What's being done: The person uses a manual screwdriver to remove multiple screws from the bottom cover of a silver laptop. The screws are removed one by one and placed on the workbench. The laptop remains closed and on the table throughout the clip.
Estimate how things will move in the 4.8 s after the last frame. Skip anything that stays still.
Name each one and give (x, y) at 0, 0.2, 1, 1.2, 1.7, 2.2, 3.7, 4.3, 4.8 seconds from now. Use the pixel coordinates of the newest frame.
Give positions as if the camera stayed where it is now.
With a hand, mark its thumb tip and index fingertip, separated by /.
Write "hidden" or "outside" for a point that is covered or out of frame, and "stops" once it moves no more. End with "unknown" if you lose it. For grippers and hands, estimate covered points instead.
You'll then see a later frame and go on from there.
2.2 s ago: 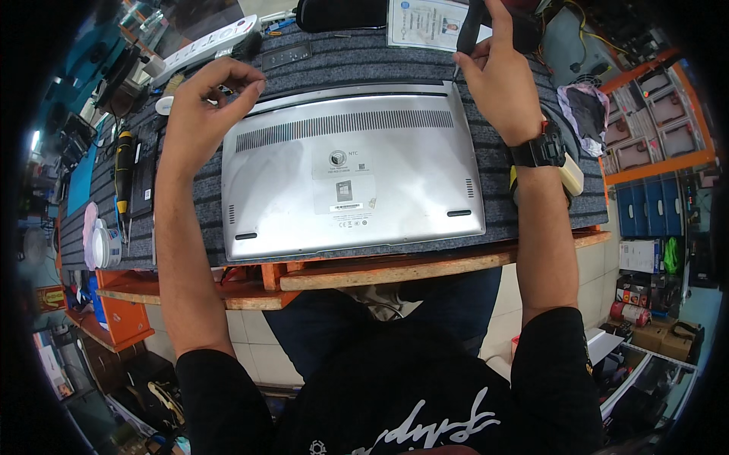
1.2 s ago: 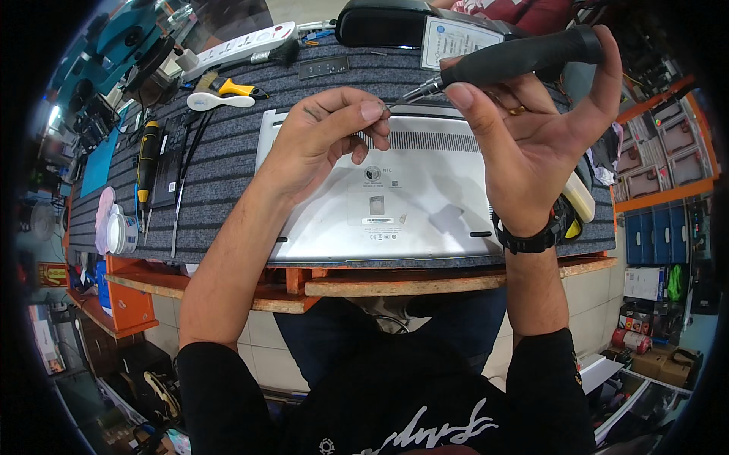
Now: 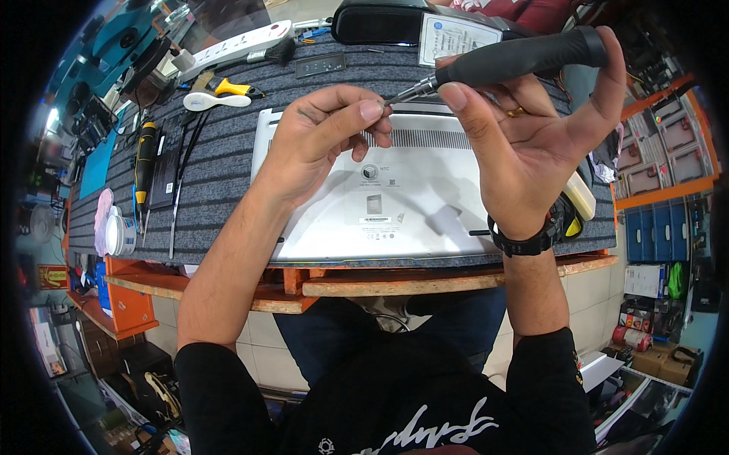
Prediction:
black-handled screwdriver: (505, 61) (521, 64) (551, 142) (550, 143) stops
tiny screw: (385, 105) (404, 109) hidden hidden hidden hidden hidden hidden hidden
left hand: (368, 106)/(383, 113) (364, 109)/(382, 103) (385, 192)/(398, 165) stops
right hand: (458, 88)/(595, 43) (477, 90)/(601, 33) (528, 167)/(587, 110) (526, 168)/(585, 114) (519, 174)/(579, 118) (515, 170)/(577, 119) stops

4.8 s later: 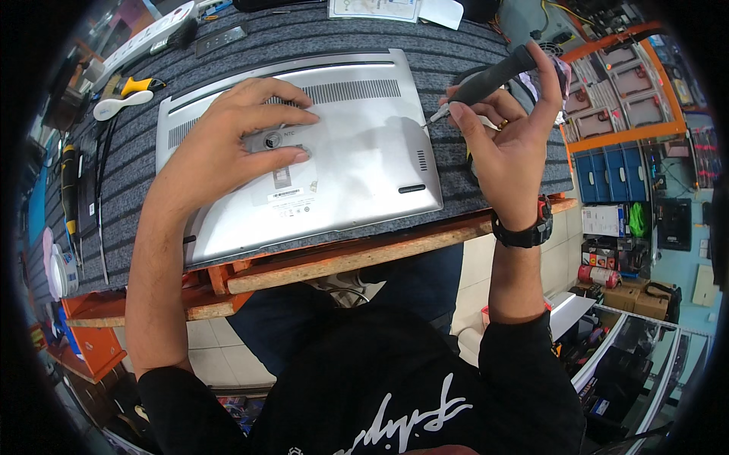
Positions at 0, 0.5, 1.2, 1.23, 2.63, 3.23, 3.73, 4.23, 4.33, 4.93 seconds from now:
black-handled screwdriver: (483, 84) (488, 89) (493, 98) (493, 98) (484, 92) (471, 102) (472, 100) (475, 96) (479, 94) (472, 93)
right hand: (453, 110)/(524, 49) (450, 111)/(527, 53) (457, 114)/(541, 69) (456, 114)/(541, 69) (492, 96)/(511, 48) (481, 94)/(491, 74) (486, 97)/(489, 76) (488, 106)/(480, 82) (484, 102)/(483, 83) (489, 100)/(487, 81)

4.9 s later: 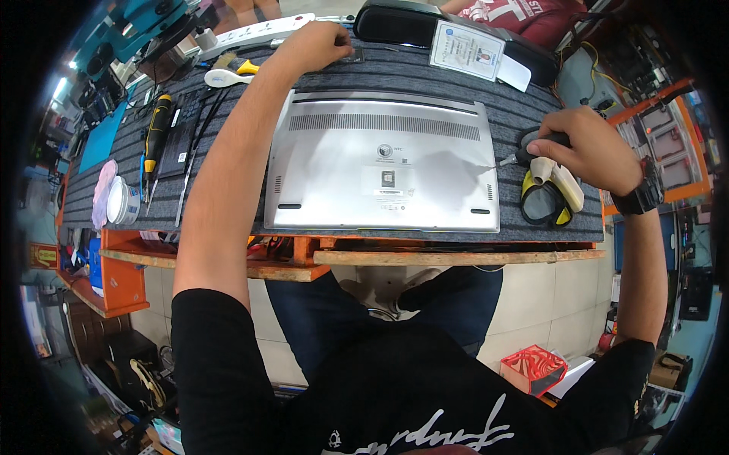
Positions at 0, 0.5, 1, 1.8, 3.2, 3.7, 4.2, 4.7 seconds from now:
black-handled screwdriver: (531, 146) (532, 148) (531, 148) (412, 117) (294, 153) (297, 151) (273, 99) (244, 122)
tiny screw: hidden hidden hidden (299, 128) (229, 175) (234, 181) (253, 156) (243, 168)
left hand: (349, 52)/(345, 46) (343, 55)/(341, 50) (341, 54)/(339, 49) (277, 123)/(292, 123) (212, 183)/(225, 172) (222, 188)/(230, 170) (306, 225)/(297, 192) (310, 230)/(299, 196)
right hand: (543, 152)/(542, 138) (537, 152)/(539, 138) (531, 149)/(533, 137) (433, 137)/(426, 93) (319, 175)/(304, 129) (315, 167)/(313, 124) (282, 98)/(275, 79) (245, 124)/(250, 109)

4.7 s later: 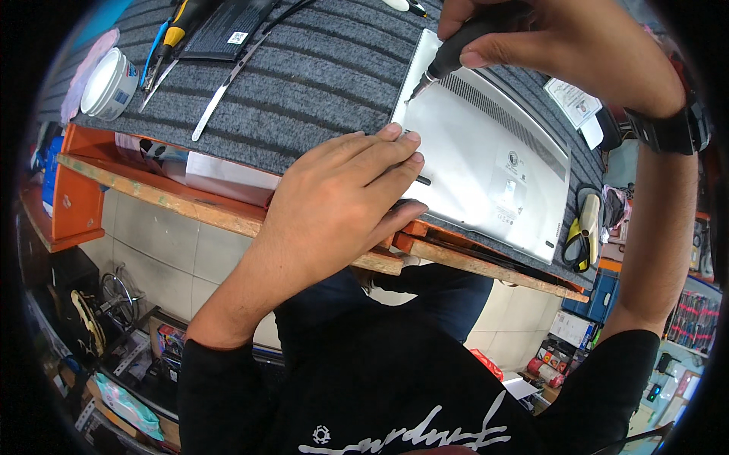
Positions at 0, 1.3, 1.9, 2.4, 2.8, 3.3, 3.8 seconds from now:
black-handled screwdriver: (458, 48) (420, 48) (413, 64) (412, 56) (415, 58) (414, 48) (410, 50)
left hand: (407, 208)/(416, 164) (407, 208)/(418, 164) (412, 207)/(415, 164) (413, 206)/(412, 164) (414, 198)/(406, 152) (402, 189)/(391, 132) (403, 189)/(391, 132)
right hand: (478, 57)/(470, 38) (429, 44)/(458, 18) (426, 44)/(440, 21) (429, 43)/(443, 25) (455, 38)/(488, 29) (444, 33)/(474, 21) (441, 46)/(467, 34)

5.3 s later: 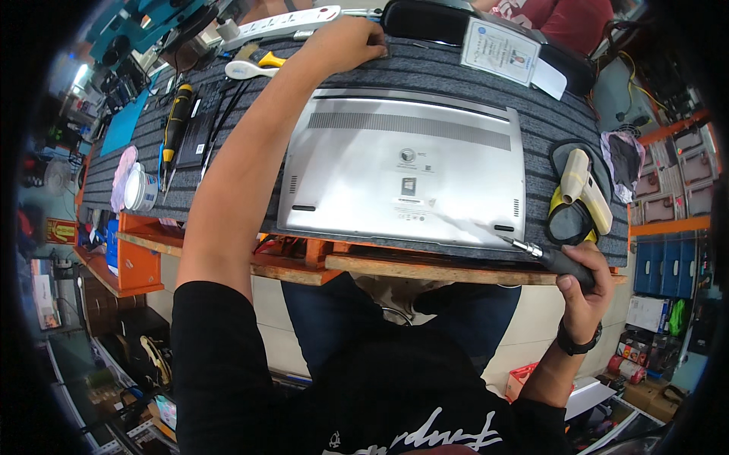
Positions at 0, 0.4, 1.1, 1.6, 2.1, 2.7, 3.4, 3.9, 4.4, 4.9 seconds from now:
black-handled screwdriver: (554, 259) (569, 263) (569, 273) (538, 263) (542, 273) (551, 264) (570, 257) stops
tiny screw: hidden hidden hidden (483, 230) (484, 243) (494, 236) (522, 247) stops
left hand: (380, 50)/(376, 43) (377, 51)/(376, 46) (379, 45)/(373, 40) (482, 222)/(476, 220) (479, 237)/(472, 233) (482, 242)/(483, 223) (486, 244)/(501, 238) stops
right hand: (555, 280)/(567, 251) (572, 283)/(580, 256) (570, 293)/(579, 265) (544, 287)/(559, 259) (545, 296)/(559, 268) (556, 289)/(572, 261) (581, 272)/(582, 246) stops

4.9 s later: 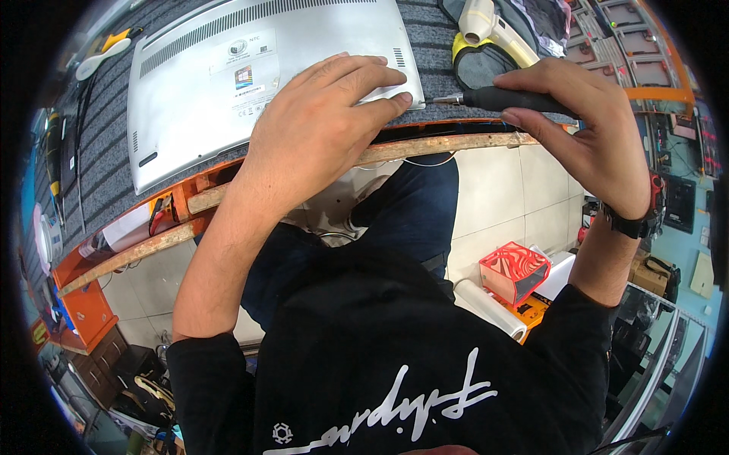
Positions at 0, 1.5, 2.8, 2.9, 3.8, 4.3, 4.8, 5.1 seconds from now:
black-handled screwdriver: (493, 99) (495, 96) (509, 105) (510, 106) (497, 109) (495, 100) stops
left hand: (375, 119)/(395, 101) (369, 120)/(401, 92) (405, 111)/(401, 100) (407, 111)/(404, 100) (401, 114)/(407, 91) (400, 111)/(404, 89) (400, 112)/(406, 95) (400, 110)/(408, 95)
right hand: (518, 117)/(507, 81) (524, 112)/(508, 79) (535, 125)/(524, 89) (534, 126)/(522, 90) (521, 121)/(509, 90) (520, 116)/(505, 84) stops

